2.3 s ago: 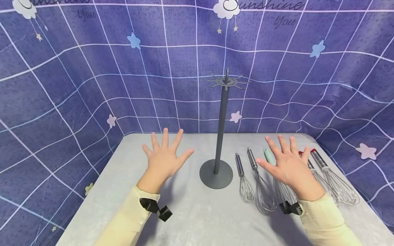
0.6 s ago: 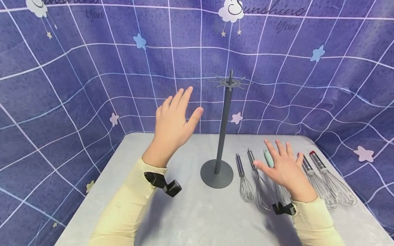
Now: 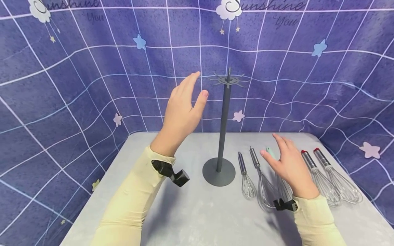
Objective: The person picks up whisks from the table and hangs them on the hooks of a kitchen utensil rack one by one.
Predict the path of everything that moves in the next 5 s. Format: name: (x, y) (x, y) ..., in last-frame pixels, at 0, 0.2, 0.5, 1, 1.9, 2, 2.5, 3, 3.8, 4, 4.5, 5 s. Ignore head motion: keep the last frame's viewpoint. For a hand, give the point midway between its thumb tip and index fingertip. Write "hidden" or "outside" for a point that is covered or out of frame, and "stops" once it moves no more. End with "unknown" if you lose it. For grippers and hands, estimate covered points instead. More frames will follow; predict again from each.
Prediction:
left hand: (199, 81) (202, 76) (208, 69) (223, 61) (228, 67) (228, 67) (232, 67) stops
right hand: (264, 142) (265, 140) (266, 138) (262, 139) (261, 138) (260, 139) (255, 142) (251, 147) (249, 143) (248, 144) (245, 149) (244, 151)

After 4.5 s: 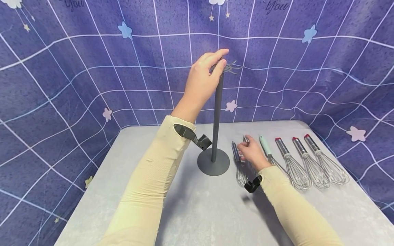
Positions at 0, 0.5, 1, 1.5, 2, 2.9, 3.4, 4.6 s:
small steel whisk: (238, 164) (238, 164) (238, 164) (238, 164) (238, 164) (237, 163) (238, 160) (237, 149)
right hand: (238, 139) (237, 142) (236, 145) (235, 147) (234, 149) (232, 151) (233, 147) (232, 137)

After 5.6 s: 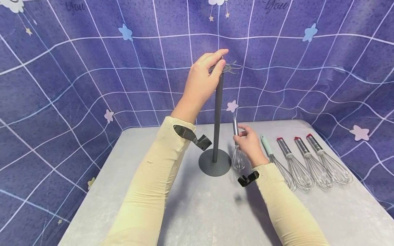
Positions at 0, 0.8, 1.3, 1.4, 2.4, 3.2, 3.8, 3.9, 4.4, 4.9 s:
small steel whisk: (237, 143) (238, 138) (239, 135) (239, 134) (239, 128) (240, 125) (242, 119) (242, 118) (243, 113) (243, 109)
right hand: (233, 131) (233, 126) (234, 123) (234, 122) (234, 116) (235, 111) (237, 105) (238, 103) (239, 98) (240, 94)

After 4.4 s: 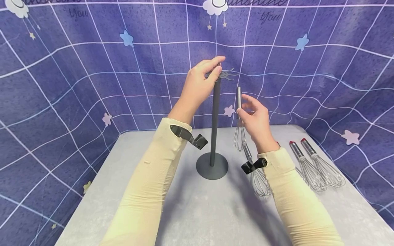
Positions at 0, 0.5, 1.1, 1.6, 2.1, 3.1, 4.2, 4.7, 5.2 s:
small steel whisk: (239, 116) (240, 112) (241, 110) (241, 107) (239, 104) (234, 105) (230, 104) stops
right hand: (236, 103) (237, 99) (237, 96) (236, 93) (235, 91) (230, 92) (227, 97) (225, 106) (225, 112)

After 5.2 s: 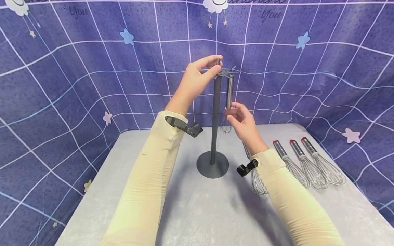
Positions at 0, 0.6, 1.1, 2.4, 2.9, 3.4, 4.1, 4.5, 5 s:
right hand: (225, 111) (225, 115) (224, 117) (226, 125) (225, 127) (226, 129) (235, 128) (245, 128) (248, 128)

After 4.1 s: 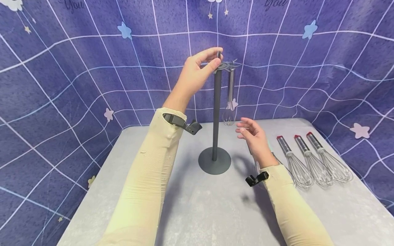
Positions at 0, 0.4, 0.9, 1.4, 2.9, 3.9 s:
right hand: (237, 124) (248, 124) (251, 124) (251, 126) (248, 138) (246, 144)

